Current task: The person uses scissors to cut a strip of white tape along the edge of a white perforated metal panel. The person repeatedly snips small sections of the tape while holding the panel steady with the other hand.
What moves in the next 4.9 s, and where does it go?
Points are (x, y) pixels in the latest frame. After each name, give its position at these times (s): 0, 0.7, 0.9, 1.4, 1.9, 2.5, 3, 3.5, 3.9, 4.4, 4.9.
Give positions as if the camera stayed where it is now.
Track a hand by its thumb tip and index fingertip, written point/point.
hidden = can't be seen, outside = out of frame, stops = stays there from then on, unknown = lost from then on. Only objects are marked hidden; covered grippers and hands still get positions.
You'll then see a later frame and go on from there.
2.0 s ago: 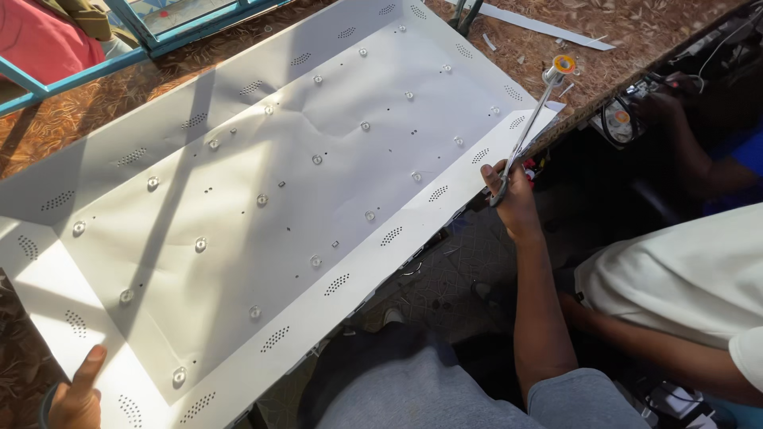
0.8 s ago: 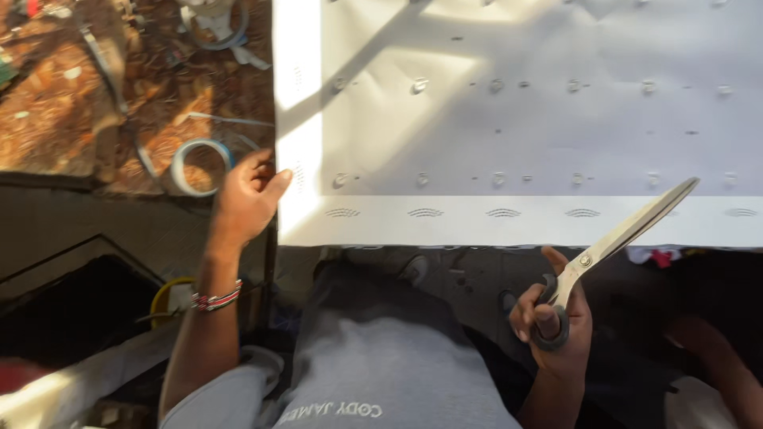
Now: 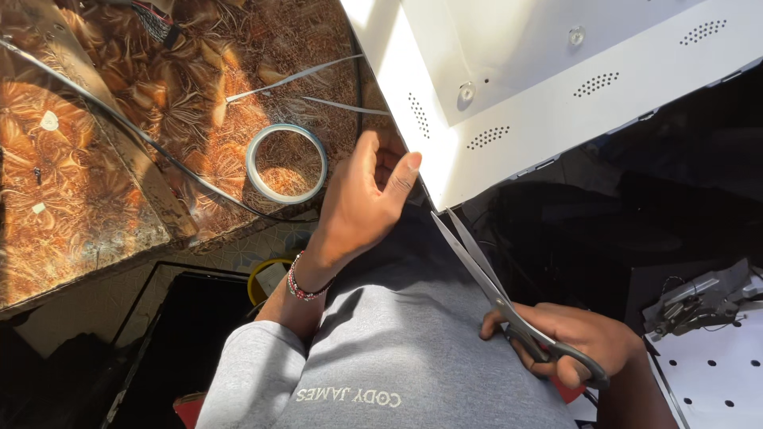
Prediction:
large metal scissors with grey handles: (505, 306) (553, 262) (545, 279) (491, 255) (488, 236) (503, 251) (493, 259) (499, 246) (550, 214) (565, 287) (523, 288)
white perforated backlight panel: (560, 66) (586, 48) (585, 49) (592, 42) (577, 44) (561, 43) (565, 45) (565, 45) (565, 50) (567, 76) (574, 95)
left hand: (417, 159)/(397, 163) (474, 217)/(474, 256) (469, 215)/(451, 253) (428, 129)/(413, 154) (426, 126)/(421, 147) (430, 125)/(412, 153) (504, 260)/(504, 261) (516, 250)/(510, 244) (435, 131)/(409, 126) (448, 155)/(424, 179) (456, 158)/(440, 175)
right hand: (570, 377)/(481, 341) (517, 347)/(496, 276) (578, 376)/(503, 311) (574, 303)/(482, 303) (586, 270)/(476, 285) (568, 316)/(489, 298) (525, 355)/(520, 319) (507, 344)/(512, 326) (577, 309)/(515, 251) (659, 340)/(550, 328) (611, 327)/(507, 331)

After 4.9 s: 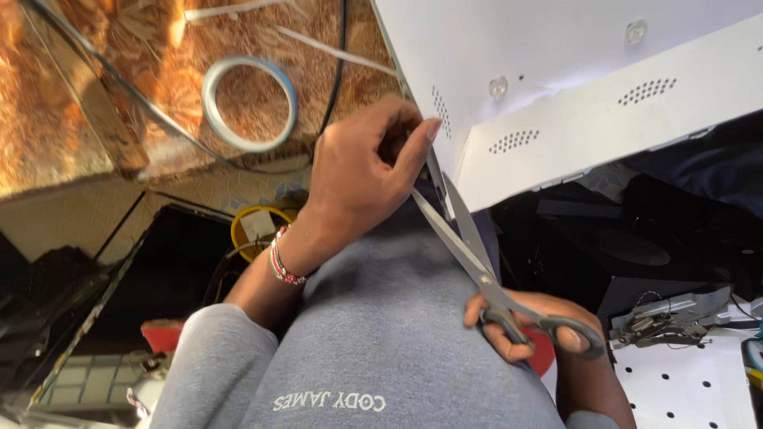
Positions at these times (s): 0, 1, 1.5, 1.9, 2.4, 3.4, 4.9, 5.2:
large metal scissors with grey handles: (488, 281) (470, 263) (508, 283) (561, 280) (544, 305) (482, 252) (473, 251) (474, 253)
white perforated backlight panel: (584, 66) (608, 84) (615, 75) (628, 76) (675, 57) (712, 21) outside outside
left hand: (435, 125)/(417, 142) (426, 101)/(397, 143) (442, 127)/(418, 163) (454, 158)/(438, 184) (448, 145)/(415, 187) (444, 135)/(423, 149) (432, 109)/(413, 126) (432, 109)/(414, 128)
right hand: (567, 340)/(463, 322) (541, 322)/(450, 302) (594, 344)/(492, 323) (674, 351)/(542, 320) (626, 378)/(522, 334) (540, 327)/(460, 279) (529, 323)/(450, 273) (531, 329)/(450, 276)

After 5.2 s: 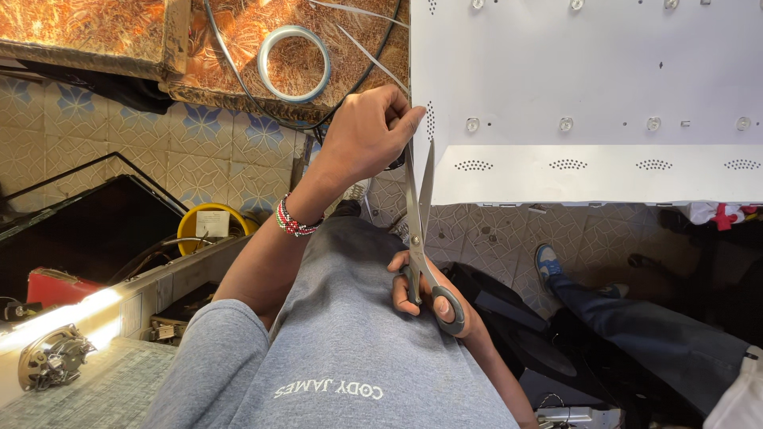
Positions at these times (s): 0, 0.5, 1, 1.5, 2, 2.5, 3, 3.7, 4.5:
white perforated backlight panel: (596, 86) (589, 91) (587, 87) (587, 85) (586, 85) (584, 86) (583, 88) (604, 101) (542, 82)
left hand: (421, 111)/(403, 125) (421, 109)/(404, 128) (416, 111)/(397, 131) (416, 110)/(399, 130) (416, 110)/(397, 130) (418, 110)/(399, 128) (417, 111)/(398, 129) (416, 116)/(400, 134) (403, 168)/(395, 175)
right hand: (443, 307)/(389, 264) (446, 313)/(390, 267) (440, 300)/(393, 265) (437, 298)/(390, 264) (438, 295)/(395, 269) (435, 299)/(401, 273) (435, 297)/(395, 270) (436, 305)/(396, 274) (411, 300)/(392, 268)

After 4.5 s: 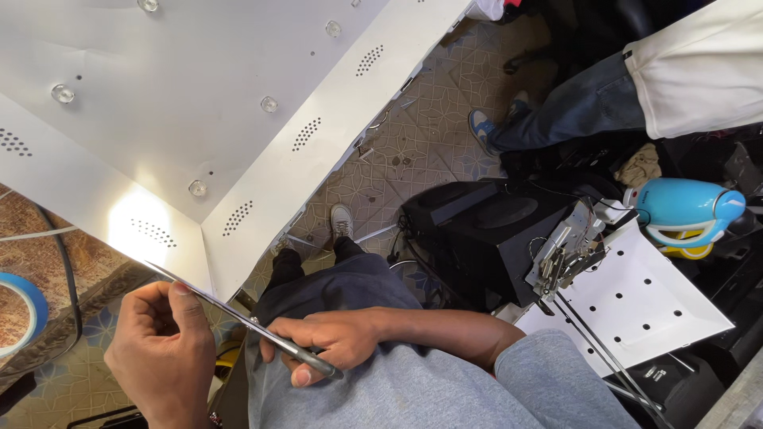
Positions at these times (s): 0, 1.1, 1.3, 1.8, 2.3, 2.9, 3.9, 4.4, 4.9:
large metal scissors with grey handles: (254, 324) (255, 326) (251, 325) (250, 325) (252, 323) (234, 335) (236, 331) (236, 336) (223, 336)
white perforated backlight panel: (203, 95) (216, 101) (214, 102) (215, 100) (215, 105) (203, 141) (193, 145) (193, 144) (176, 136)
left hand: (177, 287)/(182, 297) (179, 284)/(183, 298) (179, 286)/(183, 297) (179, 285)/(183, 292) (149, 265)/(152, 273) (99, 246)/(108, 265) (91, 247)/(101, 266) (88, 248)/(100, 266) (73, 248)/(89, 271)
right hand: (294, 382)/(269, 359) (296, 381)/(266, 359) (297, 382)/(262, 360) (295, 383)/(256, 358) (299, 379)/(261, 359) (278, 384)/(248, 370) (289, 368)/(262, 370) (288, 376)/(264, 376) (269, 378)/(249, 376)

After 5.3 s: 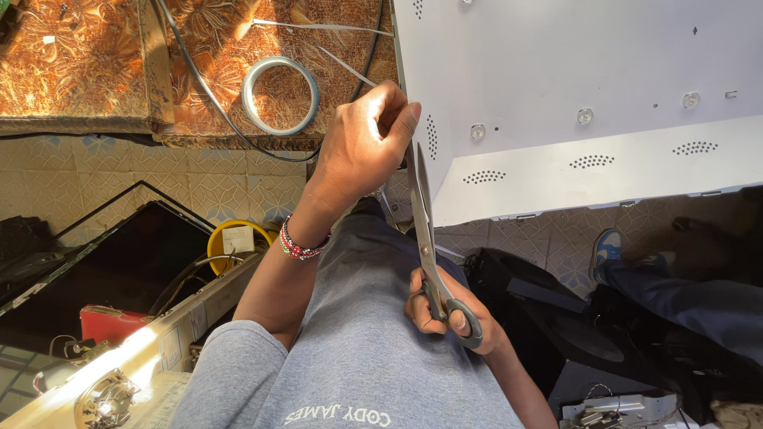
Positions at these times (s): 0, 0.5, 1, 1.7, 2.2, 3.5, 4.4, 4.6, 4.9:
large metal scissors with grey handles: (427, 251) (423, 246) (428, 249) (432, 242) (426, 241) (447, 227) (429, 223) stops
white perforated backlight panel: (584, 88) (588, 82) (591, 84) (594, 80) (589, 79) (569, 62) (607, 81) stops
left hand: (415, 109)/(396, 127) (410, 97)/(394, 117) (414, 91)/(395, 113) (416, 91)/(399, 109) (410, 73)/(390, 91) (406, 69)/(389, 82) (413, 64)/(396, 85) stops
right hand: (454, 319)/(412, 295) (450, 308)/(405, 285) (457, 314)/(406, 287) (468, 306)/(416, 287) (452, 310)/(413, 286) (467, 292)/(427, 272) (457, 288)/(412, 268) stops

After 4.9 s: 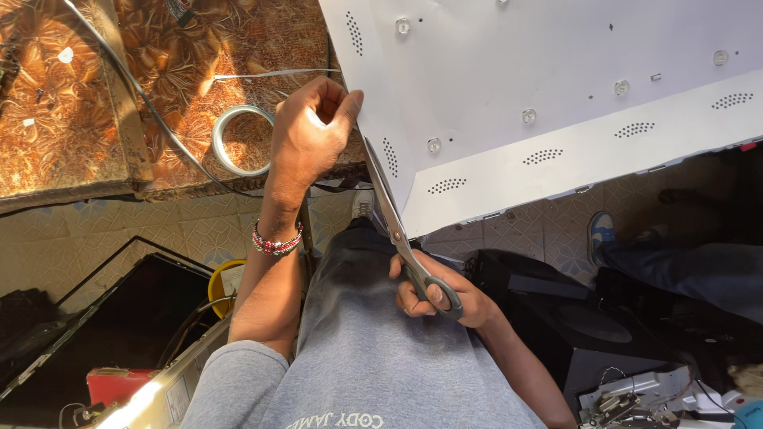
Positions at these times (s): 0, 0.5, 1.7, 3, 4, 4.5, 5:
large metal scissors with grey handles: (398, 236) (395, 229) (406, 225) (395, 223) (396, 196) (425, 235) (437, 248)
white perforated backlight panel: (536, 81) (539, 78) (516, 80) (508, 56) (506, 37) (495, 50) (493, 62)
left hand: (358, 95)/(343, 117) (356, 95)/(342, 116) (359, 97)/(349, 119) (354, 90)/(338, 112) (344, 55)/(329, 82) (347, 76)/(336, 114) (363, 162)/(349, 178)
right hand: (429, 292)/(390, 278) (431, 284)/(388, 273) (428, 275)/(386, 263) (437, 271)/(380, 264) (434, 243)/(387, 243) (485, 294)/(407, 282) (472, 305)/(420, 287)

